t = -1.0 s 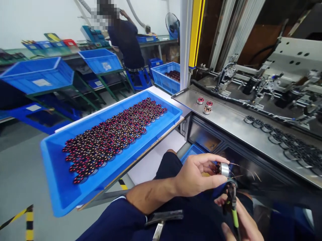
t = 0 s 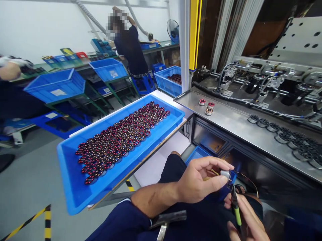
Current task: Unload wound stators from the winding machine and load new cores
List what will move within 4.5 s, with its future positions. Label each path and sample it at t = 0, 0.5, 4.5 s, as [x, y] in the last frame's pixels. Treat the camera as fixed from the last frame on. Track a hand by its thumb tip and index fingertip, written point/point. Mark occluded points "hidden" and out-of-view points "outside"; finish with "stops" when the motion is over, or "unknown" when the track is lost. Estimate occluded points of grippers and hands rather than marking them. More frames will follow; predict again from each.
wound stator with steel ring: [225, 176] [225, 178] [152, 128]
left hand: [230, 182]/[231, 173] [230, 187]/[233, 178] [157, 130]/[156, 125]

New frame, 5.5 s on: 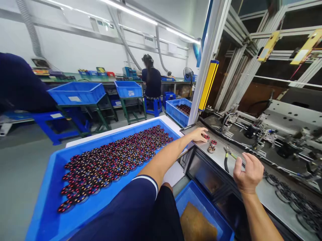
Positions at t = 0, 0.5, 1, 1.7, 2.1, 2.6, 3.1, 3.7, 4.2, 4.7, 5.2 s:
wound stator with steel ring: [205, 137] [209, 193] outside outside outside outside outside outside outside outside outside
left hand: [210, 135]/[210, 132] [208, 202]/[213, 175] outside outside/[237, 225] outside/[237, 224] outside/[236, 224] outside outside outside outside outside
right hand: [237, 158]/[241, 155] [226, 202]/[223, 211] outside outside outside outside outside outside outside outside outside

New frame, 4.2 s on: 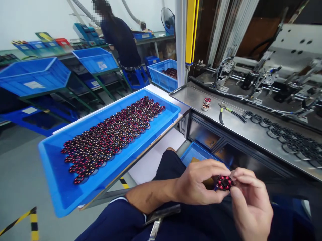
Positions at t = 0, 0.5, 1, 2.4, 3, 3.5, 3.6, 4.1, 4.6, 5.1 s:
wound stator with steel ring: [224, 183] [222, 179] [223, 182] [233, 192] [235, 185] [237, 185] [238, 190] [239, 186] [238, 190] [237, 190]
left hand: [231, 194]/[234, 176] [232, 197]/[233, 173] [231, 195]/[236, 176] [244, 232]/[245, 189] [244, 221]/[236, 171] [227, 190]/[228, 184] [226, 193]/[222, 178] [239, 207]/[233, 179] [240, 210]/[243, 181] [225, 198]/[241, 202]
right hand: [232, 186]/[238, 182] [232, 187]/[234, 192] [240, 192]/[240, 197] [243, 206]/[243, 207] [243, 190]/[243, 191] [249, 189]/[247, 193] [249, 190]/[247, 195] [251, 193]/[248, 196] [239, 184]/[235, 183] [245, 186]/[241, 194]

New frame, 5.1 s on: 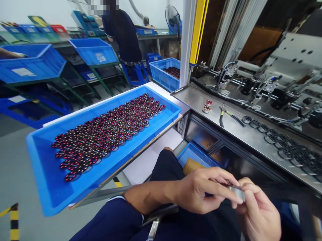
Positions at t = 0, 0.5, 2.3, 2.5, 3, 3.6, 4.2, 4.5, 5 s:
wound stator with steel ring: [236, 193] [241, 200] [227, 153] [222, 166] [234, 188] [257, 202] [249, 200] [238, 190] [235, 187]
left hand: [225, 202]/[241, 206] [241, 202]/[241, 194] [223, 162]/[228, 148] [214, 143]/[224, 148] [233, 203]/[231, 175] [261, 230]/[251, 199] [246, 228]/[251, 178] [252, 219]/[246, 182] [245, 213]/[247, 184]
right hand: [243, 189]/[239, 197] [253, 212]/[257, 208] unknown

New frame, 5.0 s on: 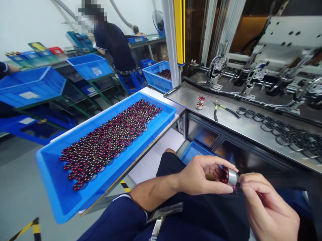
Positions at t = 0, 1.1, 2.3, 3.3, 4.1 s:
green-handled wire cutters: [220, 107] [220, 107] hidden [221, 186] [220, 186]
wound stator with steel ring: [229, 177] [210, 176] [193, 150] [205, 159] [204, 163]
left hand: [237, 200]/[239, 172] [212, 187]/[221, 175] [198, 158]/[198, 145] [211, 170]/[211, 153] [209, 170]/[210, 162]
right hand: [239, 189]/[242, 194] [226, 188]/[220, 186] unknown

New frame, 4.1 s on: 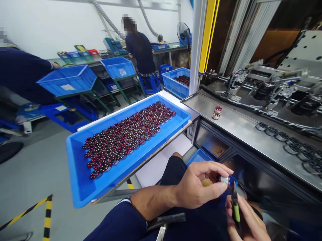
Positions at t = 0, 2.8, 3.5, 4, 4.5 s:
green-handled wire cutters: [235, 207] hidden [255, 139] [245, 126] [238, 118]
wound stator with steel ring: [224, 179] [220, 177] [201, 166] [152, 136] [163, 123]
left hand: [229, 189]/[231, 180] [218, 188]/[227, 183] [194, 177]/[202, 146] [156, 142]/[155, 128] [167, 126]/[166, 121]

